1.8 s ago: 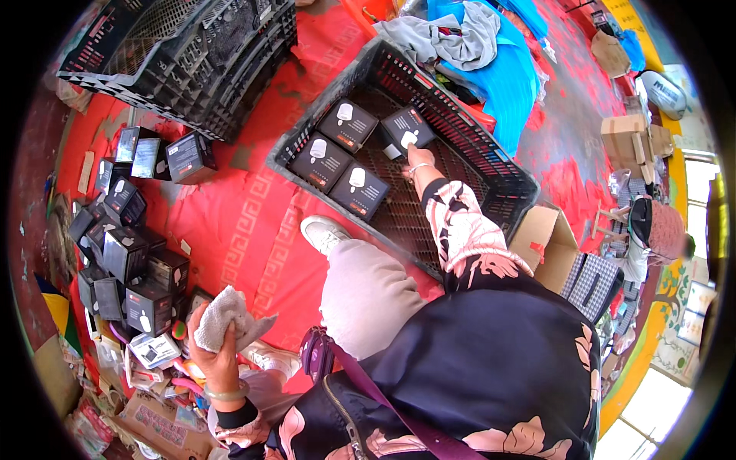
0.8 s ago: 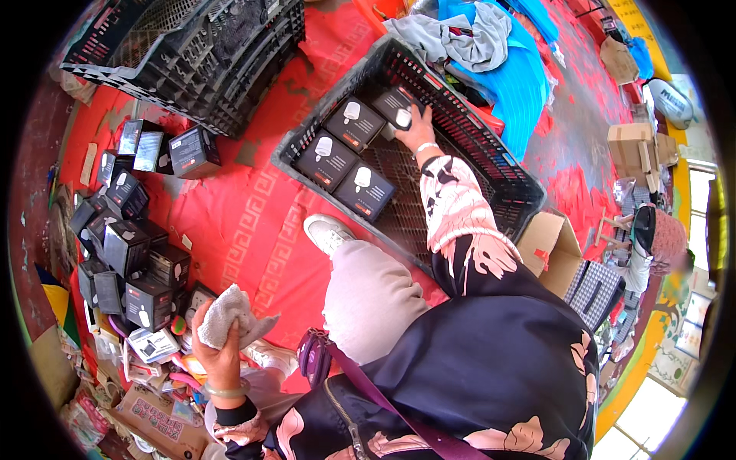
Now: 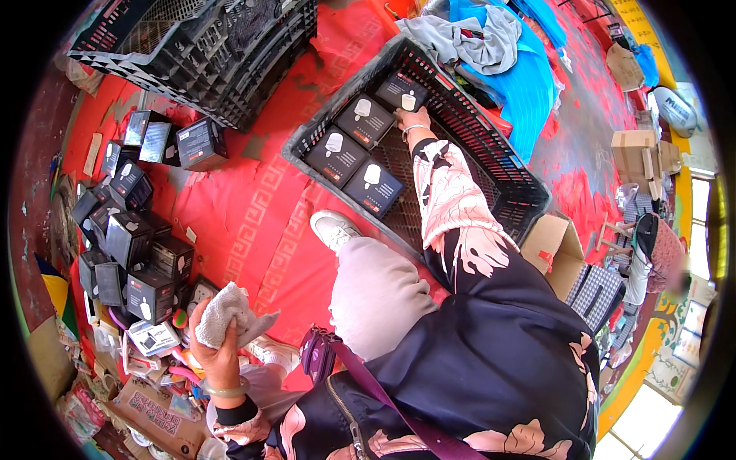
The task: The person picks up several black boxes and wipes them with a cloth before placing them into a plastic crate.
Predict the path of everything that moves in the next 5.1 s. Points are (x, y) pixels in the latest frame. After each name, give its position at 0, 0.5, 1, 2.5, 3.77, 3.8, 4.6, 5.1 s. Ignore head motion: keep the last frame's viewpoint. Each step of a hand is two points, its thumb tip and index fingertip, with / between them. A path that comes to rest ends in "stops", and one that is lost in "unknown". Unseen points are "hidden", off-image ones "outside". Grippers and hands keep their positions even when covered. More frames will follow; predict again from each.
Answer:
black product box: (149, 296) (149, 296) (149, 296) (157, 271) (162, 259) (162, 257) (195, 337) (195, 320)
light grey wiping cloth: (230, 316) (233, 319) (231, 327) (188, 338) (179, 299) (168, 311) (174, 395) (168, 307)
left hand: (232, 322)/(209, 302) (234, 323)/(212, 303) (235, 332)/(212, 312) (147, 308)/(163, 302) (153, 303)/(156, 292) (151, 310)/(154, 294) (186, 398)/(172, 368) (192, 406)/(174, 373)
right hand: (396, 109)/(408, 109) (414, 90)/(412, 103) (410, 152)/(407, 162) (175, 328)/(168, 317) (165, 274)/(159, 263) (158, 300)/(149, 289) (202, 406)/(153, 399) (132, 271)/(145, 283)

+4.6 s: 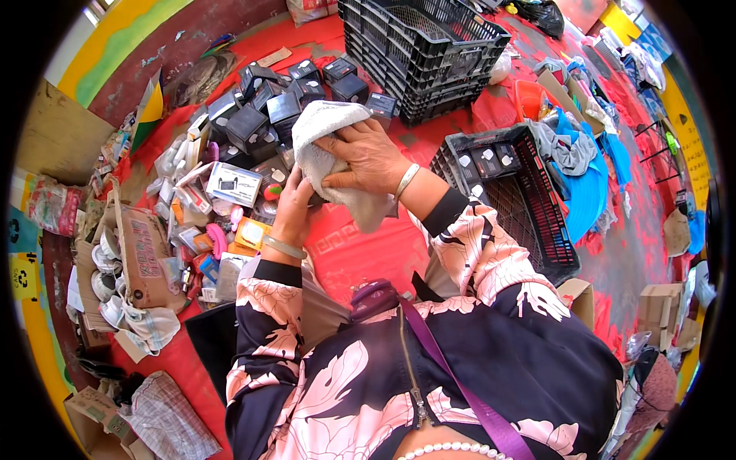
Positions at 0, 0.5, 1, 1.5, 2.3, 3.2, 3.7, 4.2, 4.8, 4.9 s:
black product box: (313, 184) (335, 168) (314, 182) (326, 190) (293, 164) (289, 151) (298, 140) (325, 152) (328, 172) (322, 169)
light grey wiping cloth: (333, 149) (382, 120) (334, 183) (344, 153) (383, 103) (320, 125) (342, 134) (375, 171) (385, 104) (399, 102)
left hand: (313, 174)/(316, 158) (318, 177)/(321, 158) (335, 185)/(315, 160) (343, 199)/(305, 154) (266, 190)/(270, 168) (275, 168)/(292, 157) (289, 163)/(289, 146) (281, 153)/(293, 142) (278, 171)/(302, 160) (271, 171)/(296, 157)
right hand: (328, 183)/(313, 137) (403, 86)/(388, 99) (330, 130)/(332, 132) (351, 117)/(342, 122) (396, 83)/(373, 86) (334, 128)/(326, 117) (351, 112)/(331, 116) (361, 117)/(345, 124) (389, 99)/(382, 96) (395, 102)/(392, 91)

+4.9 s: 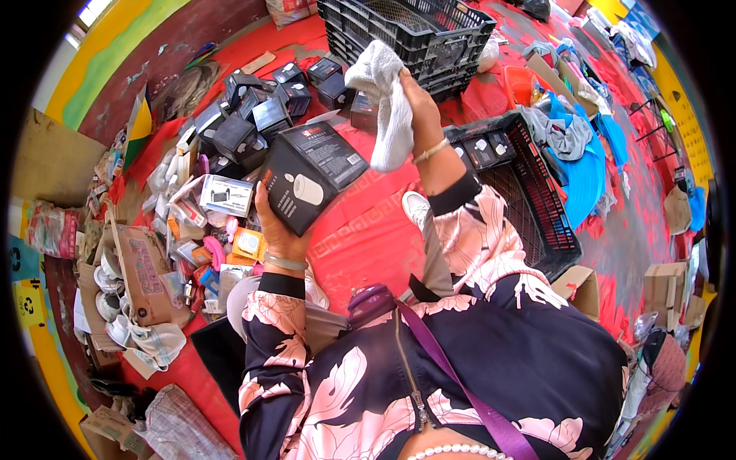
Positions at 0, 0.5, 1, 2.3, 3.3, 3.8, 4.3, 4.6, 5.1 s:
black product box: (312, 175) (297, 183) (260, 171) (280, 177) (301, 180) (310, 162) (305, 171) (337, 179) (318, 208)
light grey wiping cloth: (384, 101) (315, 131) (392, 108) (281, 113) (356, 151) (357, 159) (355, 161) (397, 214) (295, 166)
left hand: (259, 184)/(283, 166) (257, 185)/(282, 166) (225, 204)/(256, 164) (258, 188)/(288, 159) (241, 199)/(259, 173) (270, 180)/(260, 165) (312, 205)/(255, 154) (339, 226)/(282, 155) (342, 222)/(310, 172)
right hand: (380, 101)/(376, 90) (321, 140)/(312, 114) (405, 85)/(391, 73) (302, 162)/(289, 138) (359, 117)/(331, 123) (343, 128)/(326, 124) (352, 131)/(331, 140) (353, 129)/(336, 132) (316, 185)/(304, 156)

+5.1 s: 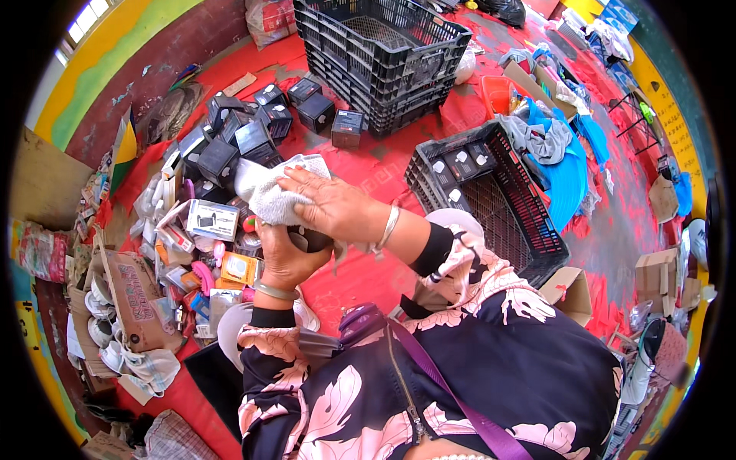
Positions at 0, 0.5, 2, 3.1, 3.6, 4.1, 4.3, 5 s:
black product box: (304, 230) (282, 209) (260, 195) (281, 186) (300, 194) (319, 198) (327, 211) (325, 217)
light grey wiping cloth: (279, 190) (366, 163) (287, 159) (364, 129) (361, 166) (353, 155) (349, 150) (343, 169)
left hand: (328, 243)/(294, 195) (253, 244)/(252, 197) (240, 212)/(262, 188) (232, 217)/(265, 181) (261, 227)/(270, 195) (258, 221)/(290, 193) (266, 222)/(296, 198) (313, 215)/(303, 188)
right hand: (301, 208)/(288, 179) (385, 105)/(364, 113) (295, 188)/(281, 180) (352, 164)/(340, 152) (335, 149)/(323, 147) (340, 153)/(320, 160) (358, 140)/(339, 143) (323, 179)/(327, 169)

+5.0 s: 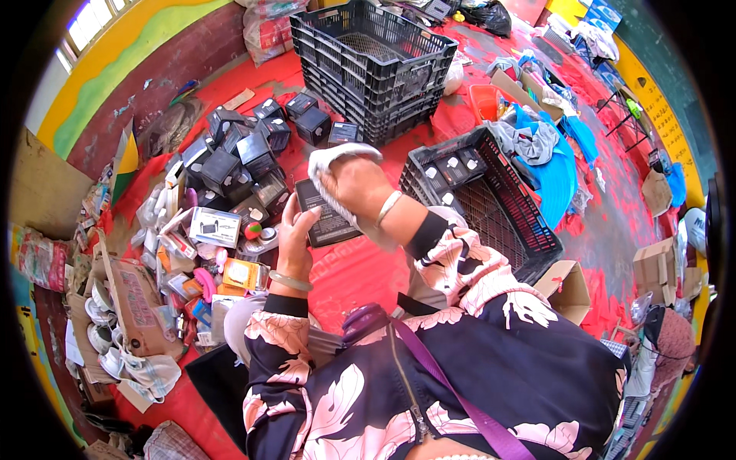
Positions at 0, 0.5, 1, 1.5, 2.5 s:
black product box: (325, 215) (313, 196) (310, 204) (277, 189) (308, 188)
light grey wiping cloth: (340, 170) (370, 181) (334, 173) (362, 181) (353, 207)
left hand: (314, 211)/(304, 189) (325, 218)/(277, 179) (334, 222)/(291, 180) (247, 213)/(259, 188) (270, 204)/(301, 190)
right hand: (323, 179)/(326, 172) (371, 138)/(357, 149) (326, 200)/(313, 186) (379, 133)/(364, 133) (348, 161)/(332, 165)

